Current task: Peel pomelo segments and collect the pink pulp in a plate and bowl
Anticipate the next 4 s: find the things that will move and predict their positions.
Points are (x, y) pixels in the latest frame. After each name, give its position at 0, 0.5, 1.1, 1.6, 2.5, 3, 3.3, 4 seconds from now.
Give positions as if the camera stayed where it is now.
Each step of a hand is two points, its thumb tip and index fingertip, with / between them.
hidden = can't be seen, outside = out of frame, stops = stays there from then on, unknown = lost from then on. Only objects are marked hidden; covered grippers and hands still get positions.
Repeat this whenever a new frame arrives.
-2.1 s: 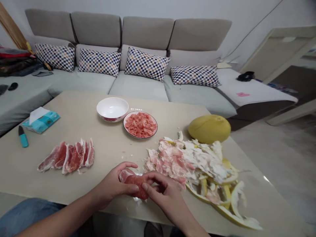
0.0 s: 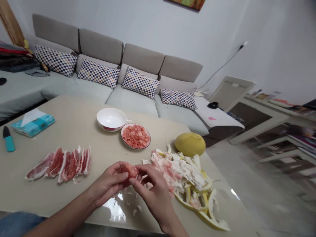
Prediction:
peeled pink pomelo segment: (129, 171) (129, 176) (127, 177) (126, 180) (129, 181) (127, 177) (127, 174) (117, 163)
left hand: (129, 174)/(130, 172) (131, 180)/(130, 171) (132, 183)/(131, 176) (130, 185)/(130, 177) (130, 188)/(129, 177) (129, 182)/(127, 173) (128, 178)/(126, 169) (119, 158)/(119, 153)
right hand: (132, 179)/(133, 170) (132, 182)/(133, 172) (133, 178)/(130, 176) (133, 177)/(130, 178) (137, 170)/(135, 176) (140, 166)/(135, 170) (142, 162)/(137, 165) (139, 134)/(138, 134)

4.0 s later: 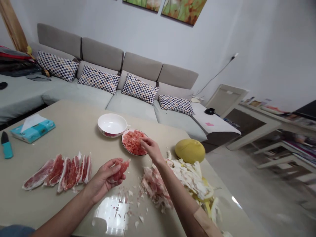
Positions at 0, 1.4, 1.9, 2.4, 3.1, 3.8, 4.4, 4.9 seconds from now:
peeled pink pomelo segment: (119, 171) (122, 174) (125, 175) (126, 179) (127, 178) (126, 178) (123, 173) (127, 182)
left hand: (121, 166)/(121, 161) (123, 169)/(126, 166) (131, 181)/(128, 170) (133, 187)/(131, 174) (133, 185)/(130, 172) (130, 180)/(131, 172) (124, 169)/(126, 168) (135, 191)/(131, 175)
right hand: (140, 141)/(139, 140) (139, 142)/(136, 141) (134, 180)/(132, 170) (137, 182)/(133, 178) (136, 180)/(136, 177) (145, 175)/(139, 179) (141, 137)/(139, 136) (135, 185)/(135, 180)

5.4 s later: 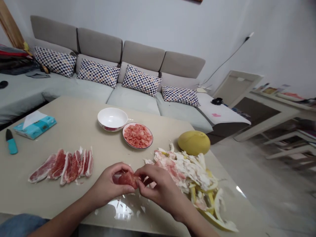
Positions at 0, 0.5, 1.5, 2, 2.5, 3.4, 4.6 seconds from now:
peeled pink pomelo segment: (127, 180) (127, 180) (129, 182) (128, 182) (127, 178) (115, 162) (129, 180)
left hand: (135, 189)/(133, 175) (135, 190)/(133, 176) (135, 191)/(133, 177) (134, 191)/(133, 178) (133, 187)/(130, 173) (117, 157)/(117, 154) (130, 174)/(135, 166)
right hand: (139, 184)/(134, 180) (136, 183)/(137, 179) (140, 182)/(137, 179) (143, 179)/(141, 179) (141, 183)/(140, 179) (139, 122)/(139, 121) (139, 179)/(136, 177)

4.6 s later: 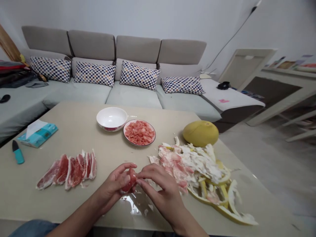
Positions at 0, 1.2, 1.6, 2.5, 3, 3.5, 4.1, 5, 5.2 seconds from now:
peeled pink pomelo segment: (129, 182) (132, 189) (127, 184) (127, 186) (131, 186) (137, 185) (138, 184) (132, 179) (127, 173)
left hand: (130, 175)/(135, 166) (129, 177)/(132, 171) (124, 171)/(131, 166) (124, 167)/(138, 167) (127, 169)/(137, 174) (141, 188)/(137, 171) (141, 189)/(137, 176) (134, 177)/(135, 172) (129, 170)/(131, 165)
right hand: (139, 180)/(136, 178) (143, 186)/(138, 188) (145, 187)/(141, 192) (154, 180)/(153, 181) (153, 181)/(150, 181) (154, 181)/(153, 185) (142, 191)/(142, 187) (145, 179)/(141, 181) (143, 156)/(140, 157)

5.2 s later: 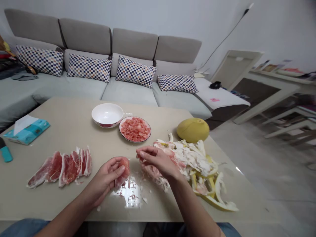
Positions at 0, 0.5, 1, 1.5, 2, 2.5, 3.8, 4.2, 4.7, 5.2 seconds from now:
peeled pink pomelo segment: (123, 169) (118, 162) (123, 172) (126, 175) (125, 178) (129, 176) (120, 180) (119, 181) (117, 178) hidden
left hand: (126, 166)/(127, 160) (121, 160)/(121, 154) (128, 176)/(128, 166) (130, 180)/(130, 171) (130, 187)/(131, 175) (130, 182)/(130, 172) (130, 183)/(131, 186) (130, 183)/(132, 189) (128, 178)/(130, 182) (117, 170)/(120, 169)
right hand: (139, 152)/(136, 153) (128, 146)/(126, 146) (128, 176)/(127, 165) (131, 177)/(129, 168) (135, 180)/(130, 175) (131, 182)/(131, 169) (129, 176)/(128, 180) (128, 174)/(130, 181) (134, 170)/(133, 179) (128, 173)/(129, 178)

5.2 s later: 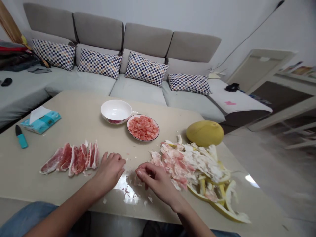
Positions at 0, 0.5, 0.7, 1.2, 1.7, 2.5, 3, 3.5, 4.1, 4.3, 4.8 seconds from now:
small piece of pink pomelo pulp: (140, 172) (136, 173) (137, 173) (139, 176) (138, 176) (155, 156) (160, 157) (159, 156) (150, 162) (147, 164) (147, 165)
left hand: (124, 166)/(126, 166) (137, 170)/(135, 170) (138, 173)/(135, 170) (136, 169)/(137, 171) (138, 173)/(137, 170) (145, 124)/(145, 126) (146, 111)/(145, 110) (153, 121)/(153, 118) (146, 166)/(151, 164) (143, 165)/(146, 167) (143, 167)/(146, 172)
right hand: (137, 170)/(137, 176) (133, 176)/(135, 176) (135, 172)/(135, 174) (141, 174)/(138, 175) (140, 173)/(138, 174) (156, 153)/(152, 155) (161, 155)/(156, 157) (162, 154)/(156, 156) (152, 165)/(151, 162) (149, 166)/(147, 161) (148, 166)/(145, 166)

